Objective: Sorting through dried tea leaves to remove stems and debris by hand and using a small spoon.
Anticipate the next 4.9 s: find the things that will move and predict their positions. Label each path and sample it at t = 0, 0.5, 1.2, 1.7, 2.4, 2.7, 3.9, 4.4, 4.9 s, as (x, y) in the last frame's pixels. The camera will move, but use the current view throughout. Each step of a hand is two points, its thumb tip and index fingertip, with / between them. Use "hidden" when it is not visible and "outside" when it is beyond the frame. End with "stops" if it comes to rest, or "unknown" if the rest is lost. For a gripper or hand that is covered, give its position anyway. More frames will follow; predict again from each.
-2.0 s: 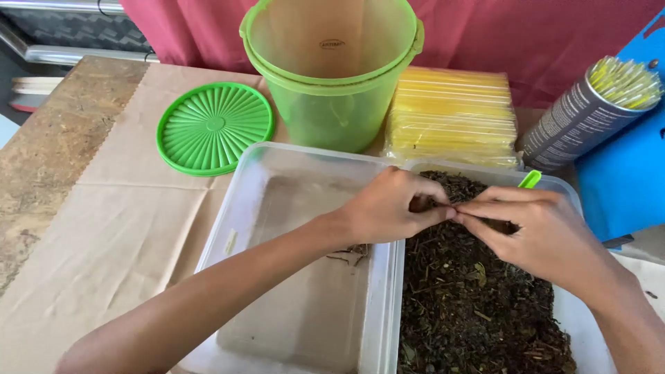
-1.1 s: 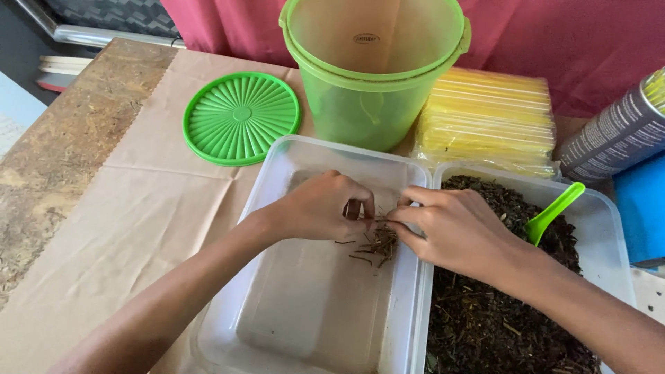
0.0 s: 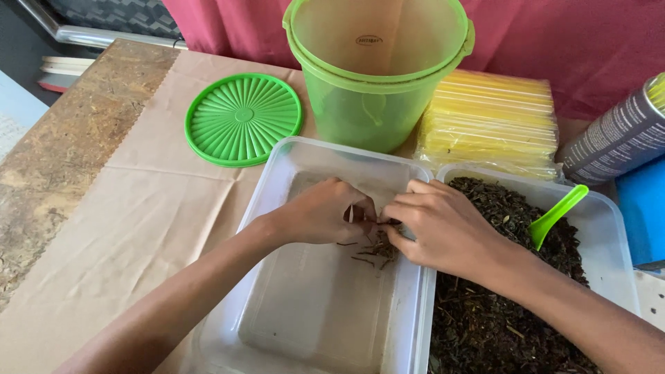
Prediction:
thin brown tea stem: (378, 222) (454, 221) (564, 236) (564, 240) (559, 239) (562, 235) (559, 236) (561, 236) (559, 249)
left hand: (367, 224)/(364, 230) (446, 222)/(450, 224) (545, 235)/(550, 237) (550, 242)/(548, 236) (545, 239)/(542, 239) (548, 235)/(543, 235) (546, 237)/(542, 236) (543, 234)/(551, 236) (543, 246)/(551, 248)
right hand: (388, 230)/(385, 221) (468, 231)/(467, 231) (568, 242)/(571, 236) (578, 242)/(574, 241) (569, 238)/(564, 243) (574, 235)/(569, 238) (576, 240)/(567, 237) (575, 243)/(569, 240) (581, 256)/(571, 252)

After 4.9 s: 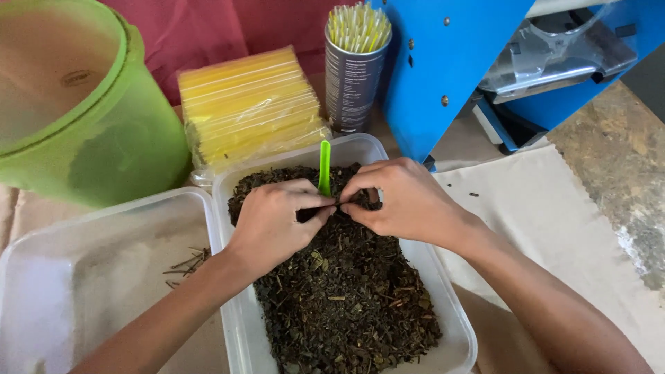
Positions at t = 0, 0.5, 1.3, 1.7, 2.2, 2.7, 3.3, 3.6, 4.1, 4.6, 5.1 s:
thin brown tea stem: (337, 204) (339, 201) (340, 204) (342, 203) (340, 201) (339, 201) (314, 213) (290, 222) (256, 228) (250, 230) (245, 231)
left hand: (328, 206)/(336, 203) (329, 206)/(337, 204) (327, 206)/(336, 205) (330, 207)/(339, 206) (327, 205)/(337, 206) (327, 206)/(335, 207) (303, 216)/(313, 208) (278, 229)/(290, 219) (248, 234)/(259, 224) (244, 232)/(254, 223) (235, 235)/(245, 227)
right hand: (348, 203)/(341, 203) (352, 203)/(344, 204) (352, 203)/(345, 204) (352, 201)/(346, 203) (349, 200)/(342, 202) (350, 201)/(340, 201) (323, 215)/(317, 210) (299, 221)/(296, 221) (262, 229)/(263, 228) (256, 228)/(256, 228) (251, 227)/(248, 228)

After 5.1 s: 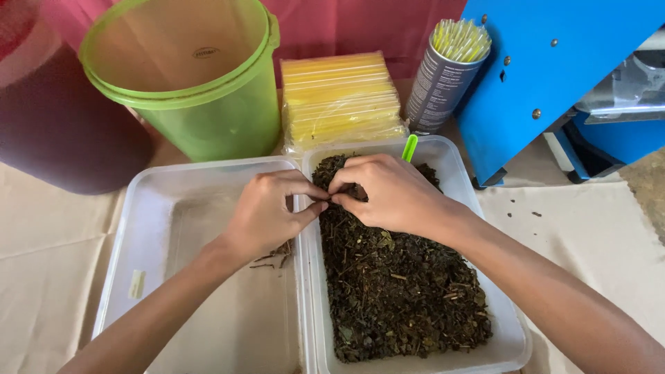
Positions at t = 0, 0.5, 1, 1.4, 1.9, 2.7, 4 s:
small green plastic spoon: (409, 151) (409, 151) (409, 151) (409, 151) (397, 167) (431, 184) (424, 220)
thin brown tea stem: (329, 199) (256, 231) (254, 225) hidden hidden hidden hidden
left hand: (320, 202)/(329, 196) (245, 238)/(249, 238) (249, 229)/(249, 223) (336, 217)/(341, 200) (365, 191)/(373, 177) (360, 197)/(376, 195) (372, 233)/(378, 221)
right hand: (338, 196)/(332, 197) (264, 231)/(264, 235) (259, 222)/(256, 214) (353, 183)/(369, 187) (386, 168)/(394, 179) (413, 173)/(437, 183) (404, 202)/(408, 186)

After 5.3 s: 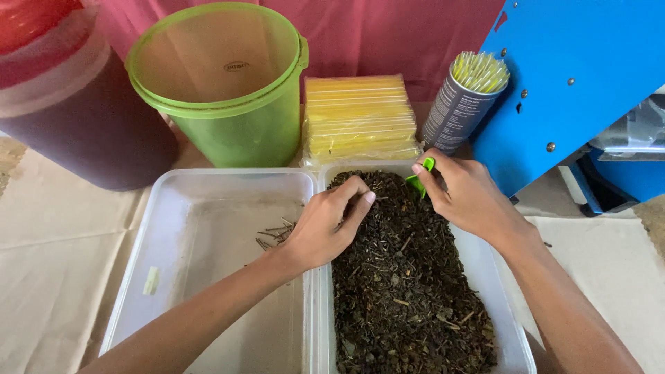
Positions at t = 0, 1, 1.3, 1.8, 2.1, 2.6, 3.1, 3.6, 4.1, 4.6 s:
small green plastic spoon: (420, 177) (409, 273) (393, 279) (431, 203) (452, 189) (473, 178) (427, 183) (410, 164) stops
thin pale tea stem: (378, 197) (371, 192) (373, 191) (375, 191) (377, 192) (370, 184) (365, 176) (360, 178) (355, 180) (365, 180)
left hand: (367, 196)/(366, 207) (367, 194)/(365, 200) (365, 194)/(361, 206) (364, 196)/(364, 201) (368, 194)/(370, 191) (362, 186)/(362, 187) (354, 181)/(359, 176) (336, 167)/(347, 181) (346, 172)/(352, 177) (358, 179)/(363, 177)
right hand: (420, 167)/(420, 176) (390, 259)/(404, 260) (372, 270)/(374, 264) (417, 187)/(417, 188) (435, 167)/(433, 146) (457, 153)/(451, 129) (419, 178)/(406, 164) (401, 173)/(392, 160) (355, 196)/(360, 190) (376, 184)/(371, 182)

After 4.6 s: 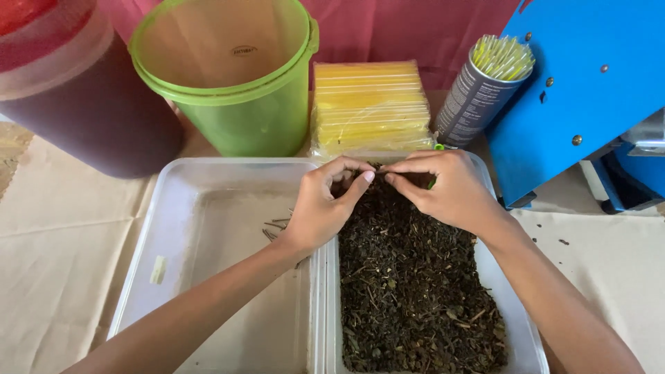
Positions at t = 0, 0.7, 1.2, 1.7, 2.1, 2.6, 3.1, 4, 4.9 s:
left hand: (371, 171)/(376, 169) (376, 179)/(381, 175) (378, 180)/(382, 174) (368, 173)/(375, 170) (356, 164)/(363, 180) (361, 168)/(365, 181) (373, 174)/(377, 175) (373, 173)/(378, 166) (370, 174)/(373, 168)
right hand: (389, 177)/(383, 174) (399, 170)/(389, 162) (403, 176)/(395, 159) (406, 170)/(397, 161) (400, 196)/(373, 185) (389, 190)/(382, 187) (391, 177)/(383, 165) (395, 177)/(388, 174) (414, 158)/(405, 139)

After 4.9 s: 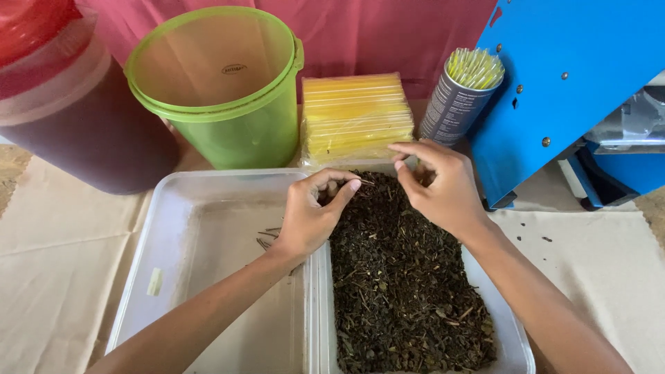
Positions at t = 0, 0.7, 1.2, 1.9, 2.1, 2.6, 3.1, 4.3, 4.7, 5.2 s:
small green plastic spoon: (420, 158) (420, 158) (420, 158) (420, 158) (420, 158) (420, 158) (420, 158) (413, 172) (418, 170) (415, 203)
left hand: (356, 181)/(359, 175) (356, 182)/(359, 176) (355, 182)/(358, 177) (356, 181)/(360, 177) (356, 182)/(359, 178) (354, 183)/(358, 178) (362, 186)/(363, 180) (359, 184)/(360, 187) stops
right hand: (397, 164)/(387, 147) (398, 189)/(385, 182) (396, 178)/(385, 171) (396, 178)/(384, 173) (395, 178)/(387, 170) (391, 186)/(382, 176) (376, 189)/(364, 184) (410, 174)/(408, 162) (427, 179)/(424, 167) (405, 205)/(413, 213)

